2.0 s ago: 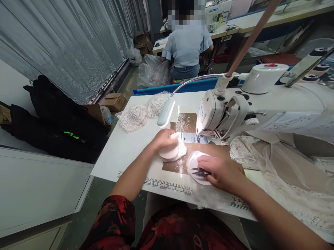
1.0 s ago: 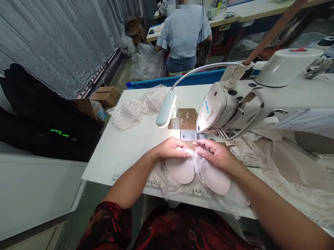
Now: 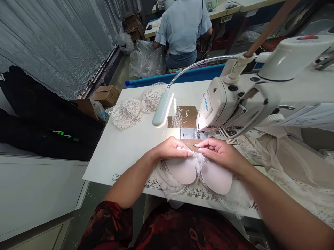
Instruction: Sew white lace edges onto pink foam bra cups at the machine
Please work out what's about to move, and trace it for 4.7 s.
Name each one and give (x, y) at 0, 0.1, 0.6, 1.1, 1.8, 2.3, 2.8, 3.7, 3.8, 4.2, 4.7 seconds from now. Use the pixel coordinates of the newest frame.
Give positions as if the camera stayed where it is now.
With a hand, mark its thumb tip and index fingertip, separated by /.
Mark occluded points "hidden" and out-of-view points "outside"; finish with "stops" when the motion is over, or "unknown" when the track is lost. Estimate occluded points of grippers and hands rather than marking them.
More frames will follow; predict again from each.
pink foam bra with white lace: (198, 174) (198, 174) (198, 174) (198, 174) (198, 174) (203, 176) (203, 176) (203, 175) (203, 176) (202, 180) (202, 180)
small black thread snips: (202, 147) (201, 149) (202, 153) (202, 152) (202, 152) (203, 154) (203, 151) (197, 150) (196, 152) (196, 152) hidden
left hand: (193, 156)/(192, 156) (193, 156)/(191, 156) (193, 155)/(192, 155) (193, 155)/(193, 155) (192, 155)/(192, 155) (177, 163)/(175, 160) (191, 155)/(189, 151) (193, 155)/(193, 154) (194, 157)/(191, 156) (196, 160)/(184, 161) (184, 165)/(181, 159)
right hand: (198, 149)/(196, 148) (200, 151)/(197, 148) (199, 155)/(196, 154) (200, 152)/(197, 154) (201, 152)/(198, 154) (195, 156)/(194, 160) (192, 151)/(193, 154) (196, 152)/(193, 152) (195, 154)/(193, 153) (192, 152)/(193, 155) unknown

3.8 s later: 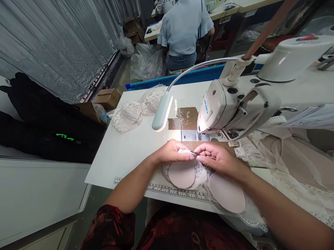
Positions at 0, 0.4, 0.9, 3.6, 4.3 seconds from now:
small black thread snips: (197, 154) (198, 154) hidden (244, 196) (215, 181)
pink bra cup with white lace: hidden hidden hidden (181, 211) (157, 207)
pink bra cup with white lace: hidden hidden hidden (166, 154) (128, 160)
left hand: (195, 159)/(193, 159) (197, 163)/(186, 164) (185, 168)/(183, 162) (192, 195)/(189, 168) (170, 198)/(179, 178)

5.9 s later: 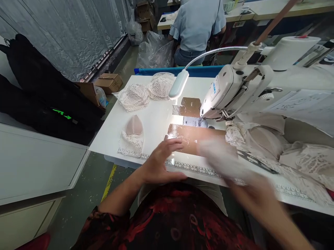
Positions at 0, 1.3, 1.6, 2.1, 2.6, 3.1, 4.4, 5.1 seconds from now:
pink bra cup with white lace: hidden (194, 168) (197, 170) (196, 171) (194, 166) (197, 173) (205, 152) (185, 166)
left hand: (184, 175)/(185, 149) (182, 168)/(187, 148) (187, 160)/(192, 157) (192, 156)/(190, 163) (185, 143)/(177, 155) (184, 140)/(182, 156) (193, 180)/(182, 182) (189, 171)/(187, 158)

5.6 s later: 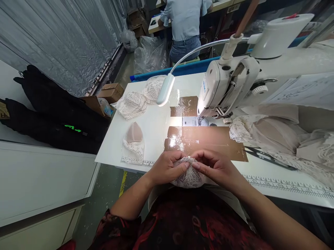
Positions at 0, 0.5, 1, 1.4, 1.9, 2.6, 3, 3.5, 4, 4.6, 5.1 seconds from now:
pink bra cup with white lace: (188, 173) (195, 172) (164, 126) (182, 130) (185, 139) (183, 129) (183, 128) (179, 127) (168, 135) (165, 135) (136, 137)
pink bra cup with white lace: (134, 141) (134, 141) (134, 141) (134, 141) (134, 141) (134, 141) (134, 141) (134, 141) (131, 147) (191, 169) (222, 151)
left hand: (189, 164)/(187, 166) (201, 164)/(197, 164) (176, 124)/(171, 130) (204, 136)/(200, 140) (201, 134)/(204, 133) (195, 128)/(200, 125) (195, 126)/(199, 122) (189, 129)/(188, 119) (119, 138)/(119, 142) (172, 145)/(173, 139) (167, 164)/(163, 136)
right hand: (192, 163)/(191, 162) (199, 160)/(204, 166) (220, 143)/(217, 143) (212, 132)/(202, 134) (211, 137)/(202, 137) (213, 134)/(200, 127) (213, 134)/(200, 128) (209, 132)/(201, 128) (206, 134)/(200, 129) (198, 164)/(188, 156) (211, 171)/(206, 166)

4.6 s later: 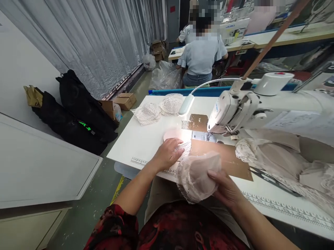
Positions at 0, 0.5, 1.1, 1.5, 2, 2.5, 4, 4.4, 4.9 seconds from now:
pink bra cup with white lace: (176, 142) (149, 140) stops
pink bra cup with white lace: (198, 177) (229, 165) (205, 184) (199, 182) (199, 173) (195, 178) (203, 181) (205, 183) (183, 128)
left hand: (184, 151)/(185, 147) (178, 167)/(177, 142) (200, 195)/(207, 158) (188, 177)/(190, 172) (181, 157)/(189, 163) (189, 165)/(191, 161) (203, 171)/(203, 171) (210, 167)/(204, 171) (186, 129)/(181, 135)
right hand: (208, 169)/(198, 162) (218, 179)/(213, 175) (204, 177)/(197, 174) (209, 171)/(212, 166) (216, 162)/(208, 161) (211, 168)/(213, 174) (205, 165)/(203, 170) (209, 162)/(208, 168) (229, 152)/(223, 152)

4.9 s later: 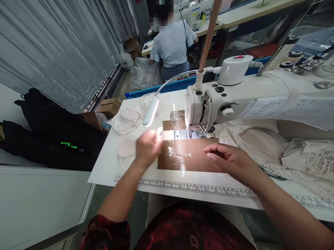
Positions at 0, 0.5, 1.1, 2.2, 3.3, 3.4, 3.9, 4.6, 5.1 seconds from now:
pink bra cup with white lace: (158, 135) (179, 148) (177, 139) (185, 164) (180, 156) (180, 154) (182, 152) (178, 150) (178, 150)
left hand: (161, 135)/(157, 143) (195, 151)/(191, 154) (189, 142)/(192, 138) (180, 167)/(193, 168) (181, 146)/(190, 139) (176, 142)/(186, 137) (185, 156)/(192, 151) (191, 152)/(186, 155) (189, 154)/(188, 155)
right hand: (208, 153)/(204, 152) (200, 151)/(192, 150) (203, 146)/(192, 142) (200, 147)/(192, 146) (201, 146)/(192, 143) (201, 147)/(192, 142) (204, 146)/(196, 144) (205, 155)/(197, 152) (205, 162)/(196, 159)

